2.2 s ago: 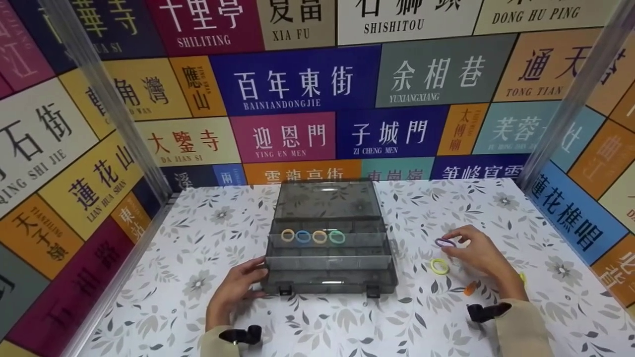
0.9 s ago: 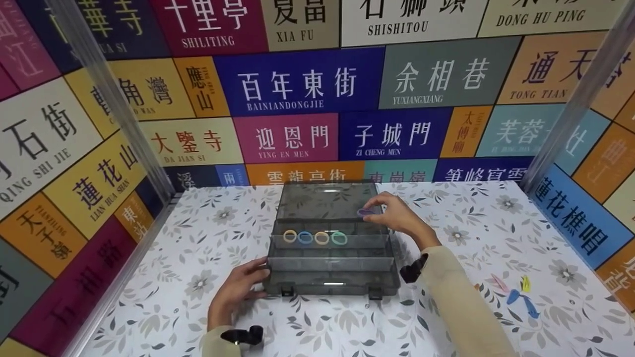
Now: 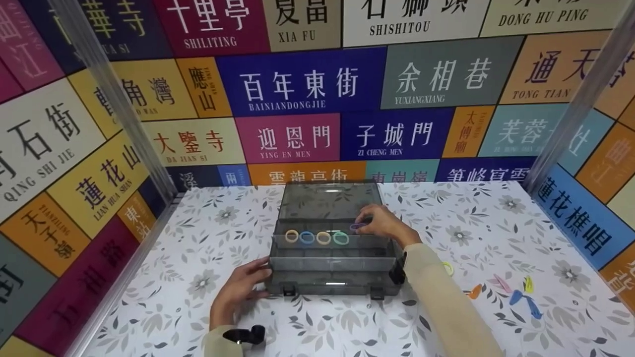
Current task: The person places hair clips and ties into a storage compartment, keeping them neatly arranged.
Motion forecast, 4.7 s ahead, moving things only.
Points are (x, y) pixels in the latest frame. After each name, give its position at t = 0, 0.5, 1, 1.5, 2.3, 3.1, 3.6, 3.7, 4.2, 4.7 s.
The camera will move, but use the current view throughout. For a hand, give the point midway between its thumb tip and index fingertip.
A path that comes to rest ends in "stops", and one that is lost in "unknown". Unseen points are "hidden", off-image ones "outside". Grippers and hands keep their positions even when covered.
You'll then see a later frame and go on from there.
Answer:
yellow hair tie: (447, 268) (447, 268) (447, 268) (447, 268) (447, 268) (445, 269) (439, 257) (435, 250) (409, 226) (386, 215)
right hand: (363, 225) (363, 228) (363, 230) (368, 219) (432, 241) (448, 267) (443, 255) (440, 248) (414, 225) (392, 214)

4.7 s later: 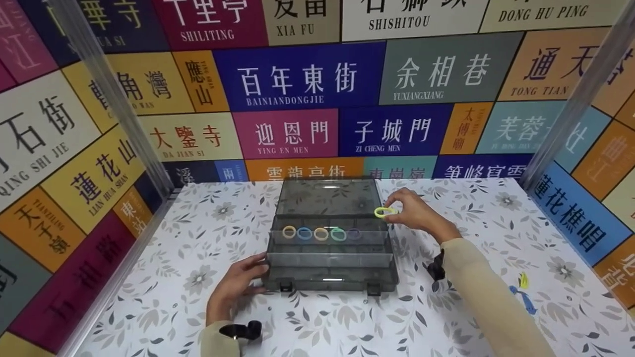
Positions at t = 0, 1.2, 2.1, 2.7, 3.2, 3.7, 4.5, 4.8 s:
yellow hair tie: (384, 211) (370, 231) stops
right hand: (390, 210) (378, 223) (425, 227) (495, 240) (528, 256) (533, 268) (529, 274) (528, 275)

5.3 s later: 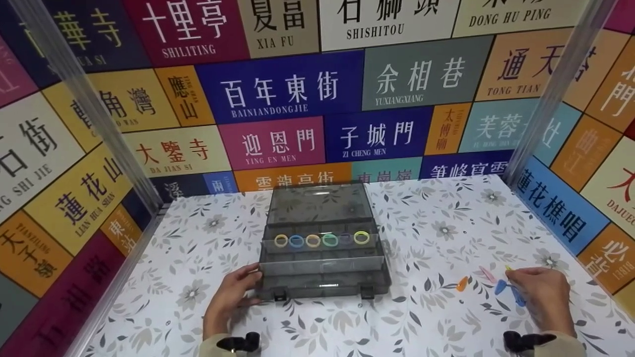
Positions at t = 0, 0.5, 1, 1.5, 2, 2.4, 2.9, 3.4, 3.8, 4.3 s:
yellow hair clip: (509, 270) (509, 270) (508, 267) (506, 247) (479, 222) (435, 205) (377, 191) (324, 199) (293, 217) (273, 234)
right hand: (515, 269) (515, 269) (518, 266) (514, 243) (484, 218) (442, 199) (383, 188) (334, 198) (302, 215) (283, 231)

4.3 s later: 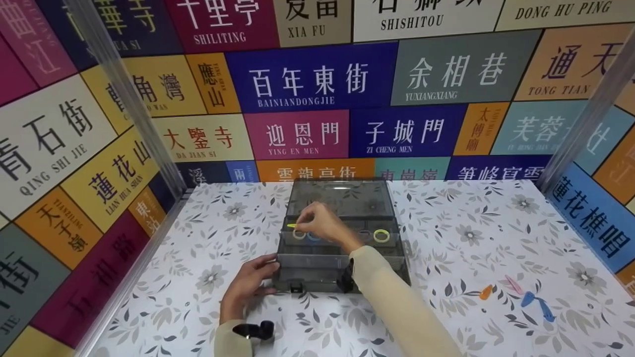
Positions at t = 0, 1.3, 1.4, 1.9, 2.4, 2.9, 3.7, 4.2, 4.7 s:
yellow hair clip: (293, 226) (291, 250) (292, 250) (298, 252) stops
right hand: (303, 224) (296, 245) (296, 243) (309, 232) (350, 243) (413, 245) (498, 259) (521, 271) (519, 278)

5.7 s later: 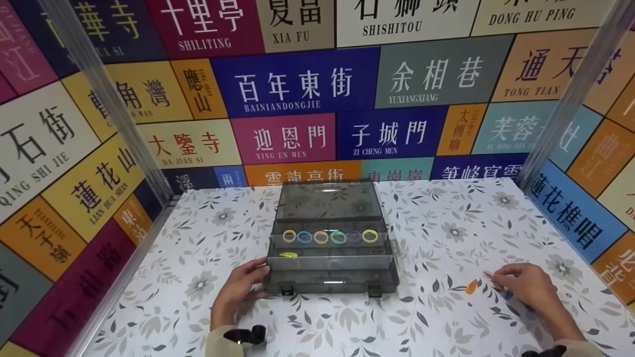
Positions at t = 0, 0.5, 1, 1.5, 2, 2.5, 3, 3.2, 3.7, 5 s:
pink hair clip: (489, 275) (474, 257) (443, 240) (396, 235) (350, 226) (320, 232) (305, 239) (302, 242) (301, 251) (307, 255)
right hand: (498, 272) (477, 255) (447, 239) (404, 232) (359, 224) (329, 229) (316, 237) (313, 238) (310, 246) (349, 247)

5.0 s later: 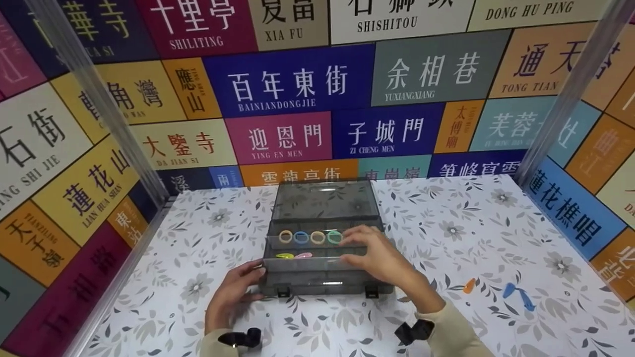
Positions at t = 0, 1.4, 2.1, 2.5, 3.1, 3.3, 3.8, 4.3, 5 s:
blue hair clip: (527, 300) (527, 300) (525, 297) (525, 296) (524, 296) (524, 296) (524, 294) (523, 291) (493, 245)
right hand: (345, 248) (525, 270) (535, 292) (532, 295) (531, 300) (534, 300) (534, 300) (535, 295) (504, 243)

